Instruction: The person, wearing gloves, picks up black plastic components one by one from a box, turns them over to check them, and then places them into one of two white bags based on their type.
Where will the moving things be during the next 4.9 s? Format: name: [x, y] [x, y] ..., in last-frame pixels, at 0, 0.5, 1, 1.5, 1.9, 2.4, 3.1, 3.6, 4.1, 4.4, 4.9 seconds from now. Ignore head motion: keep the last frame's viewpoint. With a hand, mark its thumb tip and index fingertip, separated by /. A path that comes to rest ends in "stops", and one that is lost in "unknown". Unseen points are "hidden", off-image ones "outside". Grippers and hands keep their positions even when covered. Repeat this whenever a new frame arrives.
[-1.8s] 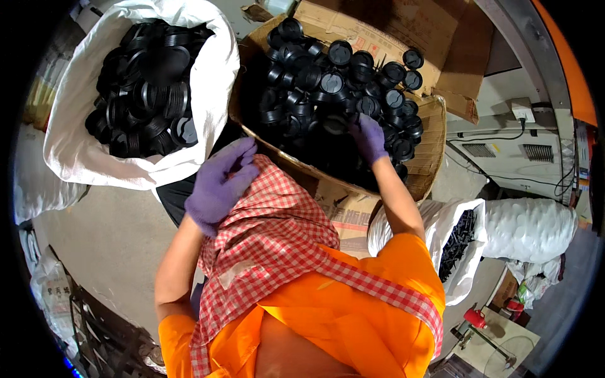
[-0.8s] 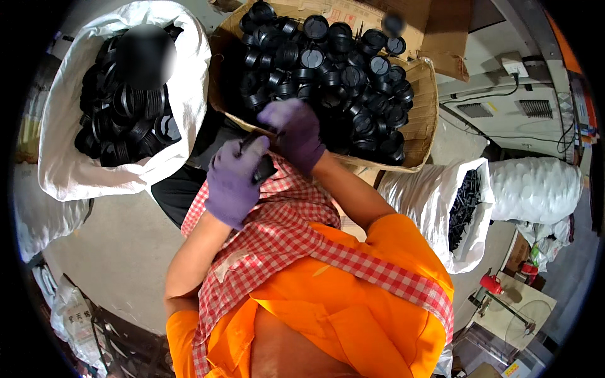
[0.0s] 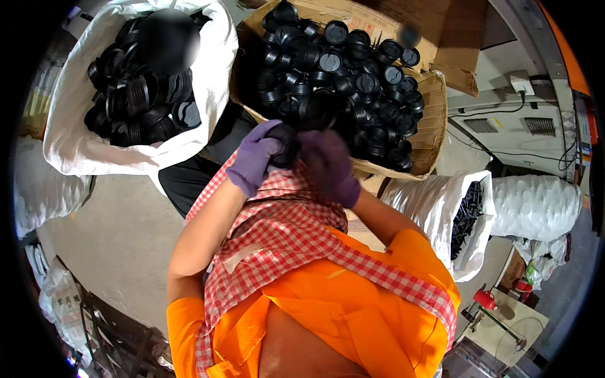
black plastic cap pair: [283, 146] [284, 172] [276, 158] hidden hidden hidden hidden hidden hidden hidden hidden
black plastic cap pair: hidden hidden hidden [358, 101] [272, 147] [294, 161] [180, 94] hidden hidden hidden hidden
black plastic cap pair: hidden hidden hidden hidden hidden hidden hidden [300, 106] [264, 135] [264, 146] [265, 155]
left hand: [282, 148]/[287, 128] [270, 172]/[285, 151] [265, 157]/[275, 129] [260, 134]/[257, 112] [271, 146]/[273, 126] [274, 166]/[281, 148] [185, 108]/[166, 66] [277, 121]/[274, 105] [260, 140]/[273, 124] [263, 141]/[265, 130] [258, 153]/[265, 123]
right hand: [304, 152]/[301, 136] [295, 181]/[286, 173] [286, 125]/[282, 118] [362, 107]/[357, 101] [328, 129]/[326, 110] [298, 175]/[295, 174] [337, 69]/[335, 62] [307, 118]/[301, 108] [312, 124]/[312, 95] [291, 151]/[284, 137] [269, 119]/[263, 114]

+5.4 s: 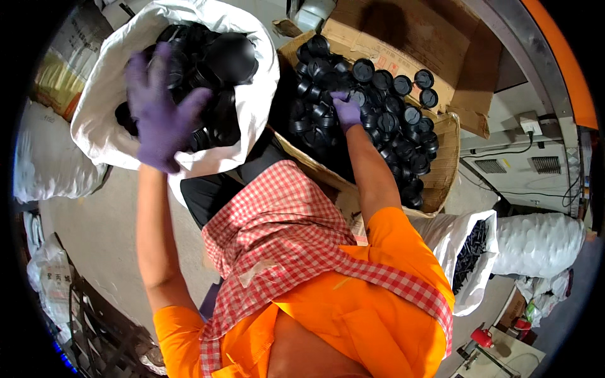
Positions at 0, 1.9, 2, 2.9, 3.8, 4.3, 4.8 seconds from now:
left hand: [192, 91]/[171, 55] [262, 180]/[265, 166] [266, 182]/[270, 166] [181, 103]/[157, 71] [281, 181]/[288, 155] [295, 181]/[302, 158] [272, 156]/[270, 134]
right hand: [331, 99]/[328, 95] [291, 182]/[284, 170] [292, 184]/[284, 172] [328, 114]/[328, 114] [309, 187]/[301, 176] [305, 143]/[300, 131] [344, 120]/[345, 115]

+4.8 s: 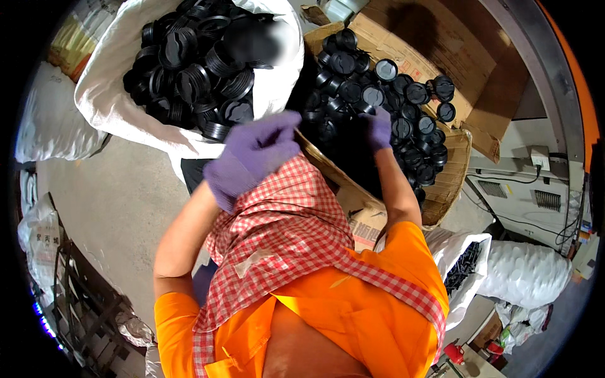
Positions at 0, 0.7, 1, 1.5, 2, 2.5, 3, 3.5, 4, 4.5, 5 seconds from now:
black plastic cap pair: [363, 123] [304, 130] [296, 155] [290, 183] [295, 185] hidden hidden hidden hidden hidden hidden
black plastic cap pair: hidden hidden hidden hidden hidden hidden hidden hidden hidden [413, 150] [294, 169]
left hand: [291, 145]/[292, 121] [301, 126]/[302, 115] [299, 154]/[309, 149] [292, 203]/[300, 183] [295, 184]/[312, 161] [212, 78]/[205, 41] [298, 159]/[305, 133] [300, 169]/[310, 153] [292, 181]/[302, 167] [307, 184]/[315, 164] [296, 164]/[303, 156]
right hand: [364, 120]/[366, 114] [351, 154]/[347, 138] [325, 165]/[325, 145] [316, 228]/[303, 218] [313, 163]/[306, 164] [369, 132]/[375, 129] [388, 136]/[392, 131] [481, 258]/[486, 266] [485, 226]/[486, 220] [406, 146]/[418, 147] [335, 167]/[346, 155]

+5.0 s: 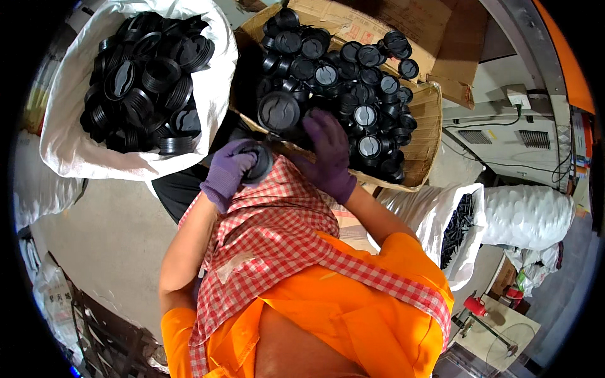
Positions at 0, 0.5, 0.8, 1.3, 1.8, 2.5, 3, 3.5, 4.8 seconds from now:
black plastic cap pair: [254, 162] [252, 182] [269, 167] [234, 189] [253, 159] hidden hidden hidden hidden
black plastic cap pair: hidden hidden hidden hidden hidden [310, 133] [281, 182] hidden hidden
left hand: [255, 156]/[260, 146] [252, 174]/[253, 160] [253, 165]/[262, 146] [232, 192]/[239, 162] [244, 170]/[259, 145] [273, 146]/[269, 116] [262, 186]/[283, 167] [264, 167]/[279, 141] [259, 144]/[260, 127]
right hand: [294, 149]/[300, 134] [278, 173]/[273, 166] [279, 176]/[280, 173] [275, 220]/[279, 232] [298, 121]/[293, 104] [329, 148]/[321, 137] [292, 197]/[283, 195] [284, 121]/[286, 107] [287, 153]/[276, 127]

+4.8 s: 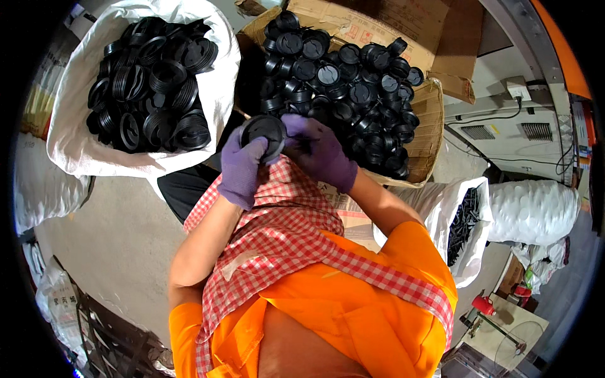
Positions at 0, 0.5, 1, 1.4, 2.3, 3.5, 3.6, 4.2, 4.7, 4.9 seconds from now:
black plastic cap pair: [264, 136] [282, 157] hidden hidden hidden hidden hidden hidden hidden hidden
black plastic cap pair: hidden hidden [366, 93] [299, 121] [236, 162] hidden hidden hidden hidden hidden
black plastic cap pair: hidden hidden hidden hidden hidden [289, 123] [279, 112] [272, 170] [278, 164] [255, 143]
left hand: [264, 140]/[264, 125] [274, 153]/[285, 131] [145, 89]/[131, 44] [282, 124]/[278, 112] [234, 160]/[245, 122] [287, 138]/[281, 101] [274, 118]/[271, 94] [273, 168]/[275, 149] [271, 165]/[279, 137] [237, 142]/[243, 111]
right hand: [291, 149]/[280, 124] [291, 136]/[287, 130] [361, 102]/[359, 96] [298, 135]/[292, 128] [296, 157]/[290, 157] [287, 121]/[281, 116] [297, 109]/[292, 98] [294, 175]/[283, 156] [283, 132]/[276, 125] [320, 109]/[316, 98]

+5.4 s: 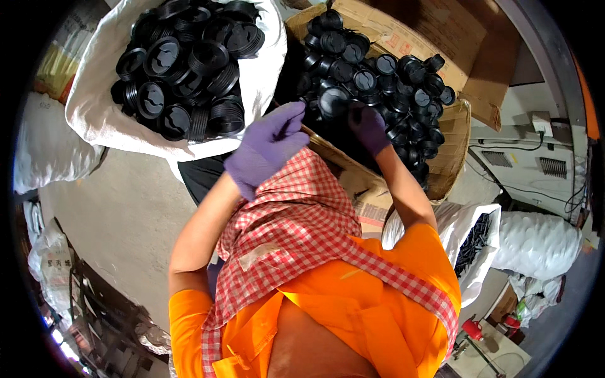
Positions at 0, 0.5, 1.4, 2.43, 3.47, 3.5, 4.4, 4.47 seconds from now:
black plastic cap pair: [334, 104] [282, 152] hidden hidden hidden hidden hidden hidden
black plastic cap pair: hidden hidden hidden [313, 154] [307, 159] [310, 160] [125, 56] [129, 53]
left hand: [301, 135]/[296, 107] [289, 163]/[300, 134] [261, 112]/[254, 75] [308, 148]/[314, 131] [310, 158]/[310, 128] [310, 159]/[314, 132] [123, 59]/[117, 50] [131, 60]/[128, 52]
right hand: [345, 120]/[346, 112] [328, 185]/[331, 188] [354, 116]/[357, 113] [347, 155]/[340, 131] [317, 120]/[312, 111] [320, 118]/[315, 110] [475, 230]/[481, 235] [477, 232]/[483, 238]

